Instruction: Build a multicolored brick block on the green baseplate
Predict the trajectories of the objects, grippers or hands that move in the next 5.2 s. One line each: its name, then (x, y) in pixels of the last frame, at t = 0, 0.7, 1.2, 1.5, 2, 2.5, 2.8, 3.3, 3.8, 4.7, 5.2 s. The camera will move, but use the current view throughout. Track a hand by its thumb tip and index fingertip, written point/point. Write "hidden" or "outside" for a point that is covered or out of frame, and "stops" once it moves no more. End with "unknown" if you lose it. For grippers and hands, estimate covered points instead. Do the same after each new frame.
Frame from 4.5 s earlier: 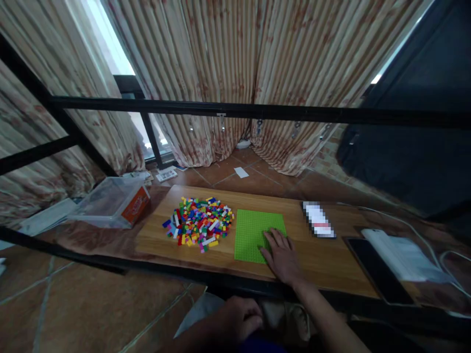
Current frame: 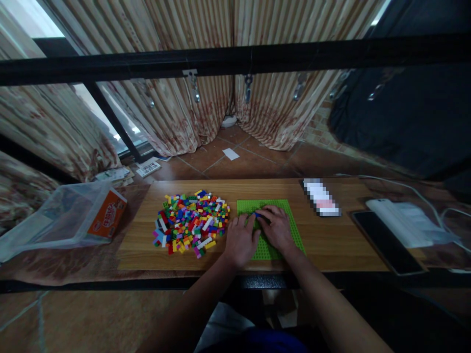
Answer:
left hand: (258, 231)/(255, 216) (258, 230)/(255, 217) (255, 227)/(256, 217) (254, 230)/(253, 214) (251, 232)/(254, 213) (252, 226)/(254, 211) (253, 226)/(257, 210) (253, 225)/(258, 212) (250, 231)/(256, 212) (251, 243)/(253, 231) (251, 243)/(253, 231)
right hand: (259, 218)/(255, 212) (259, 215)/(255, 212) (259, 215)/(256, 213) (268, 213)/(262, 205) (265, 219)/(257, 214) (264, 215)/(256, 210) (263, 215)/(257, 211) (264, 215)/(257, 212) (270, 217)/(259, 211) (264, 227)/(253, 217) (270, 202)/(260, 197)

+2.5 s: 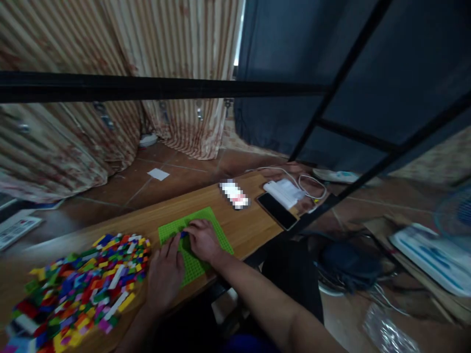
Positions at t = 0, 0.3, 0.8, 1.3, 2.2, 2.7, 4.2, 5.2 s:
left hand: (180, 251)/(180, 235) (181, 251)/(184, 232) (181, 250)/(186, 233) (182, 258)/(182, 235) (182, 271)/(183, 257) (181, 272)/(183, 257) (187, 274)/(188, 260) (50, 337)/(43, 318)
right hand: (190, 234)/(182, 232) (190, 234)/(184, 232) (192, 234)/(185, 233) (198, 233)/(187, 232) (194, 247)/(183, 241) (194, 219)/(185, 217) (168, 222)/(171, 214) (200, 257)/(203, 241)

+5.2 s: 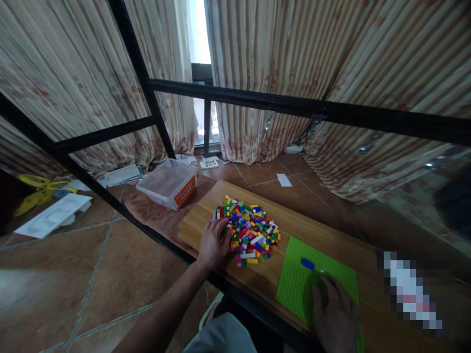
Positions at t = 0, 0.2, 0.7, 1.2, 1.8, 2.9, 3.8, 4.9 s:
small lavender brick: hidden hidden hidden (284, 284) (331, 278) hidden hidden hidden
left hand: (227, 232)/(230, 221) (233, 217)/(238, 209) (236, 211)/(238, 213) (288, 285)/(285, 283) (303, 279)/(304, 270) (300, 274)/(315, 264) (301, 279)/(316, 268) (307, 278)/(312, 265)
right hand: (316, 291)/(321, 279) (316, 291)/(321, 278) (315, 291)/(320, 279) (294, 299)/(290, 281) (334, 284)/(327, 277) (321, 267)/(314, 264) (318, 268)/(313, 264) (317, 265)/(315, 266)

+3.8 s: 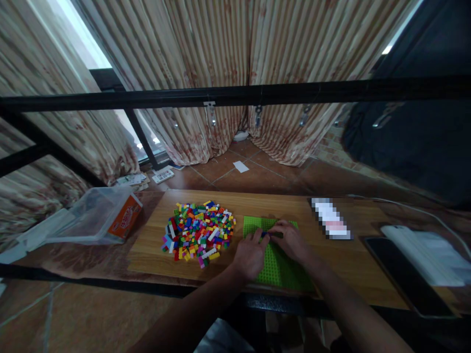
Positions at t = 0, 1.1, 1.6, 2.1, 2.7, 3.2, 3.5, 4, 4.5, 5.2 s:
yellow brick: hidden hidden hidden hidden (192, 248) (258, 228) (259, 235) hidden hidden (278, 228)
left hand: (260, 253)/(268, 237) (263, 249)/(264, 236) (264, 251)/(264, 237) (263, 250)/(266, 240) (261, 249)/(266, 242) (255, 241)/(258, 232) (258, 243)/(258, 231) (254, 241)/(256, 237) (251, 239)/(255, 235) (258, 242)/(256, 226)
right hand: (270, 236)/(267, 235) (268, 234)/(269, 236) (266, 230)/(267, 231) (180, 264)/(181, 258) (193, 243)/(192, 245) (261, 229)/(263, 225) (264, 236)/(266, 233) (240, 230)/(237, 231) (228, 224)/(223, 223) (273, 230)/(276, 225)

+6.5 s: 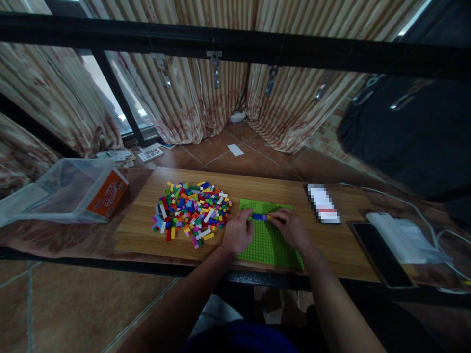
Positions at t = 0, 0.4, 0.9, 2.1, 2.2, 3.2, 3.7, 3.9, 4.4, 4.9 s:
left hand: (251, 222)/(254, 211) (251, 224)/(255, 213) (254, 225)/(257, 214) (282, 236)/(277, 217) (281, 235)/(277, 217) (277, 236)/(274, 214) (269, 233)/(267, 214) (274, 234)/(271, 217) (272, 232)/(270, 218) (271, 230)/(268, 212)
right hand: (271, 219)/(267, 217) (270, 220)/(267, 218) (270, 219)/(266, 218) (313, 238)/(307, 235) (311, 238)/(305, 235) (308, 236)/(301, 233) stops

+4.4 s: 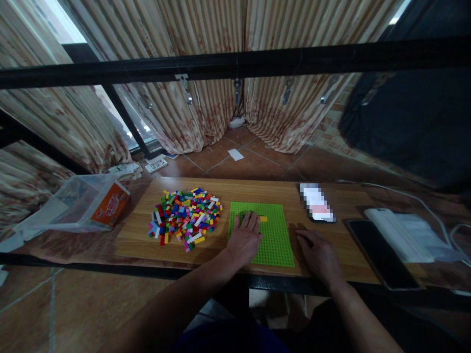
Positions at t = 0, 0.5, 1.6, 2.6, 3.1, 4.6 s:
left hand: (262, 235)/(261, 220) (260, 232)/(258, 214) (279, 245)/(269, 221) (260, 258)/(259, 238) (192, 250)/(191, 233) (156, 238)/(155, 228)
right hand: (300, 237)/(295, 233) (300, 237)/(295, 233) (299, 238)/(296, 234) (281, 255)/(280, 241) (284, 258)/(283, 243) (286, 259)/(284, 244)

